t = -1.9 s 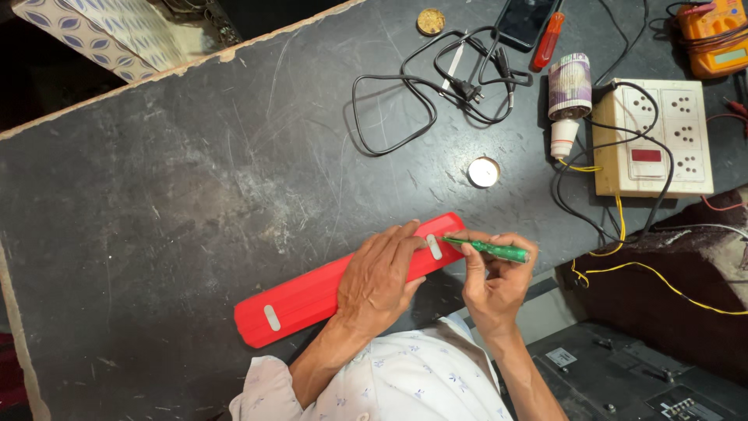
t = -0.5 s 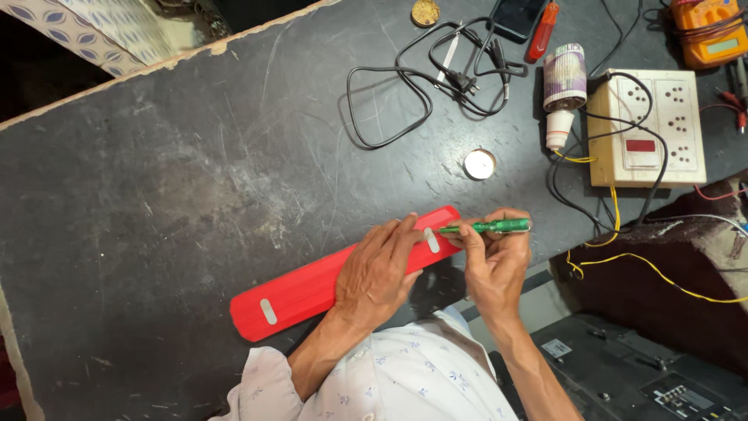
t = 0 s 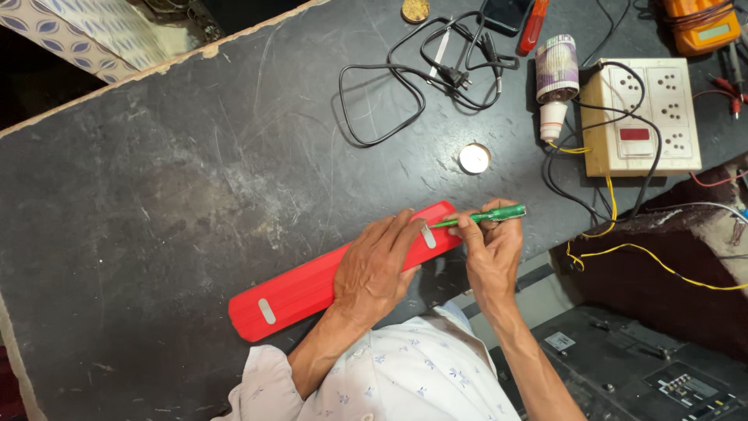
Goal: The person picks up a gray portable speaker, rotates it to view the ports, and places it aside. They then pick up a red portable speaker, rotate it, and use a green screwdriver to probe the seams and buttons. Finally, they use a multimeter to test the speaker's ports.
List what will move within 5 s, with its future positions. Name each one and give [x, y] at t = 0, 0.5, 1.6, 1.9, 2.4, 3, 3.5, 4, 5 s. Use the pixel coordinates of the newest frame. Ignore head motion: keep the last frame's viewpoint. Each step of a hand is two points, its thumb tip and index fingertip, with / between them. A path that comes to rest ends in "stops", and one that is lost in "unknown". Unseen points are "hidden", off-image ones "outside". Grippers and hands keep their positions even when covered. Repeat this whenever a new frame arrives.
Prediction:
red portable speaker: [341, 272] [343, 274] [340, 270] [339, 270] [339, 273] [336, 274] [338, 274] [335, 262] [318, 263]
green screwdriver: [480, 216] [481, 224] [480, 226] [482, 224] [482, 222] [482, 224] [483, 223] [514, 212] [489, 214]
left hand: [412, 271]/[417, 218] [415, 270]/[422, 222] [412, 266]/[417, 232] [411, 267]/[417, 221] [411, 268]/[422, 228] [410, 265]/[420, 233] [412, 263]/[418, 236] [402, 256]/[416, 194] [415, 313]/[439, 316]
right hand: [464, 216]/[482, 209] [466, 225]/[487, 218] [466, 227]/[485, 219] [469, 223]/[488, 216] [471, 219]/[489, 212] [472, 221]/[489, 214] [473, 220]/[489, 212] [504, 206]/[515, 203] [486, 212]/[468, 200]

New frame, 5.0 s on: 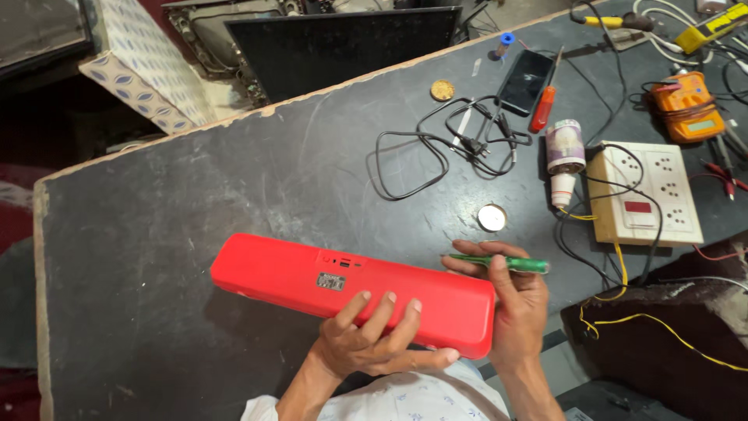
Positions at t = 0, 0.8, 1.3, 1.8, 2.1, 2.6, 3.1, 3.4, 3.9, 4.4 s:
red portable speaker: [351, 295] [336, 297] [316, 275] [318, 255] [323, 244] stops
green screwdriver: [500, 262] [476, 253] [435, 251] [451, 240] stops
small metal blade: [476, 68] [476, 68] [476, 68] [476, 68] [476, 68] [469, 74] [463, 80] [461, 79] [465, 82] hidden
left hand: [434, 348]/[458, 347] [404, 329]/[430, 322] [365, 301]/[407, 250] [372, 273]/[390, 217] [360, 272]/[359, 206] [360, 266]/[360, 197] stops
right hand: [498, 259]/[482, 249] [461, 259]/[458, 254] [449, 239]/[447, 224] [475, 122]/[464, 111] [478, 90]/[478, 71] [473, 91]/[476, 73] [470, 91]/[473, 77] [474, 90]/[474, 84] stops

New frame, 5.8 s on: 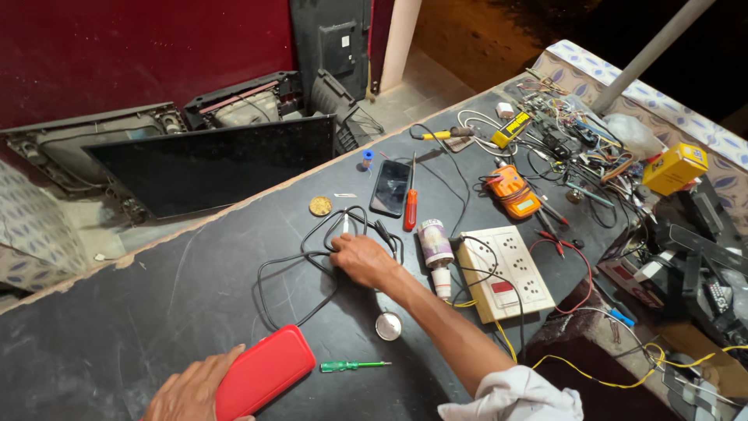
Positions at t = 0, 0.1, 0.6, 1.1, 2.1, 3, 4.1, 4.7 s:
red portable speaker: [240, 384] [237, 380] [240, 384] [235, 389] outside outside outside outside
orange multimeter: [513, 192] [513, 192] [513, 192] [513, 192] [520, 194] [517, 123] [271, 347] [271, 347]
gray multimeter probe: hidden hidden hidden hidden hidden hidden [344, 337] [312, 359]
left hand: [255, 419]/[237, 337] [256, 416]/[235, 337] [251, 410]/[233, 340] [243, 403]/[225, 351] outside/[241, 360] outside/[237, 387] outside/[235, 398] outside/[224, 387]
right hand: [344, 264]/[339, 263] [343, 265]/[338, 262] [488, 202]/[486, 190] [554, 224]/[561, 218] [518, 216]/[535, 176] [497, 170]/[538, 113] [334, 320]/[331, 325] [309, 357]/[309, 349]

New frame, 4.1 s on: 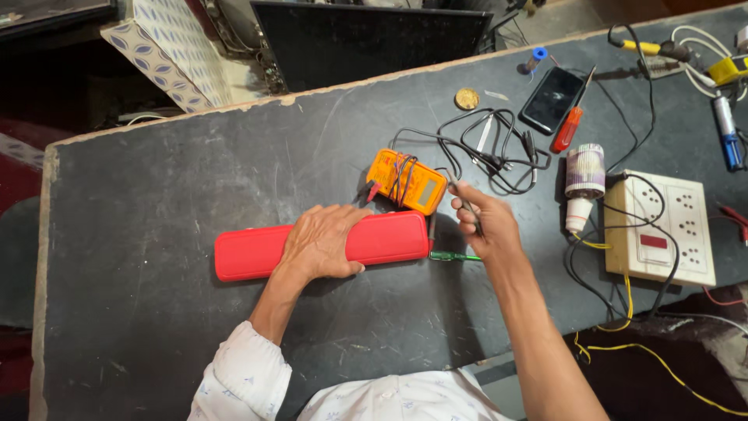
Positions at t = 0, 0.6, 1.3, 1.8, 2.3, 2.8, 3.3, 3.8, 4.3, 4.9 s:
red portable speaker: [321, 246] [313, 250] [293, 276] [292, 279] [293, 281] [297, 276] [303, 274] [305, 276] [298, 282] [306, 286]
orange multimeter: [406, 181] [406, 181] [406, 181] [421, 173] [427, 176] [445, 175] [446, 176] [461, 189] stops
gray multimeter probe: [464, 202] [431, 203] [429, 185] [428, 182] [424, 181] [425, 182] [422, 182] [423, 192] [429, 200] [472, 199]
left hand: [359, 267]/[365, 214] [352, 274]/[362, 200] [332, 287]/[344, 215] [331, 287]/[345, 214] [333, 287]/[346, 214] [331, 286]/[339, 220] [335, 287]/[340, 219] [294, 324]/[287, 249] [272, 342]/[262, 281] [280, 332]/[283, 299]
right hand: [460, 183]/[452, 189] [432, 204]/[430, 201] [417, 198]/[432, 190] [415, 200]/[431, 193] [408, 204]/[424, 195] [411, 200]/[425, 192] [408, 199]/[423, 192] [412, 201]/[427, 197] [424, 203]/[437, 192] [422, 221]/[430, 212]

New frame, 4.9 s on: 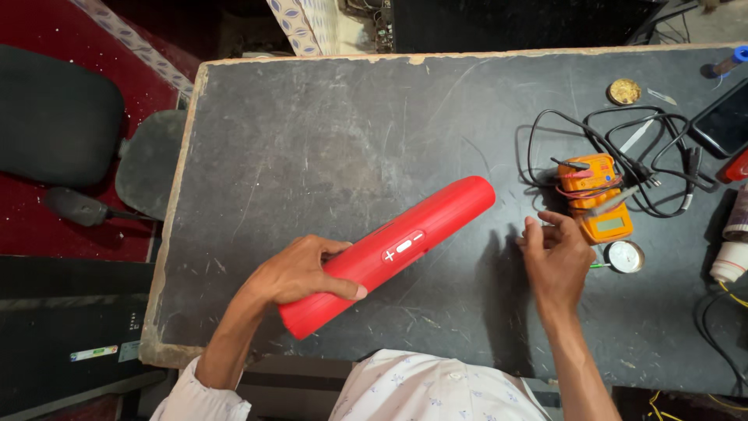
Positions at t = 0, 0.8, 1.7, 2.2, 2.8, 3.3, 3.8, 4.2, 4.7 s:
red portable speaker: [389, 256] [410, 289] [418, 277] [452, 285] [472, 289] [481, 285] [473, 286] [459, 285] [383, 258]
left hand: [359, 295]/[362, 262] [332, 266]/[357, 280] [356, 331]/[315, 229] [381, 320]/[375, 272] [371, 316]/[354, 295] [377, 323]/[344, 245] [407, 352]/[366, 253] [406, 356]/[367, 257] [366, 323]/[300, 258]
right hand: [525, 219]/[535, 212] [481, 292]/[466, 233] [498, 298]/[506, 230] [490, 275]/[524, 239] [504, 267]/[559, 262] [518, 266]/[567, 270] [509, 270]/[552, 269] [494, 265]/[535, 256] [512, 269]/[522, 248]

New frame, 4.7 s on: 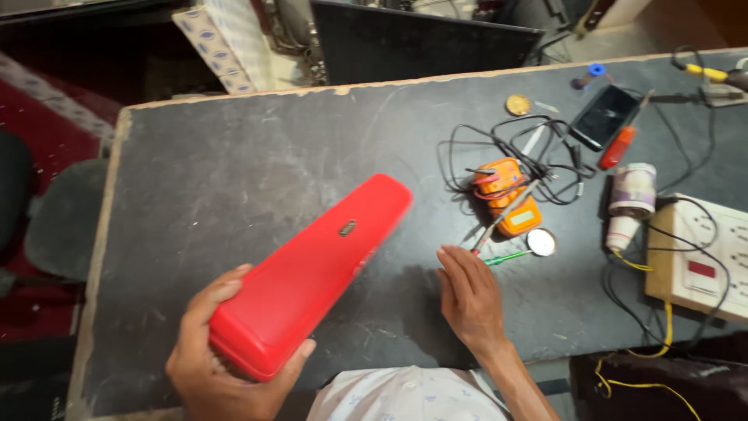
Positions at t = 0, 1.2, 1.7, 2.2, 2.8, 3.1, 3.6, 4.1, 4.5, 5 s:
red portable speaker: [318, 275] [342, 252] [339, 250] [344, 251] [345, 248] [347, 246] [345, 246] [344, 244] [345, 243] [354, 240]
green screwdriver: [503, 258] [406, 293] [398, 292] [389, 279] [398, 333] [393, 271] [402, 317] [394, 304] [388, 284] [377, 272]
left hand: [308, 341]/[234, 284] [344, 318]/[283, 259] [341, 319]/[279, 259] [338, 319]/[287, 255] [351, 309]/[290, 254] [344, 312]/[295, 249] [350, 308]/[292, 251] [347, 308]/[290, 251] [337, 307]/[286, 252] [342, 308]/[295, 250]
right hand: [446, 274]/[449, 253] [382, 307]/[405, 277] [374, 307]/[400, 281] [367, 303]/[383, 281] [359, 326]/[391, 311] [366, 302]/[376, 290] [368, 313]/[378, 310] [364, 312]/[372, 306] [362, 297]/[367, 289] [353, 304]/[359, 300]

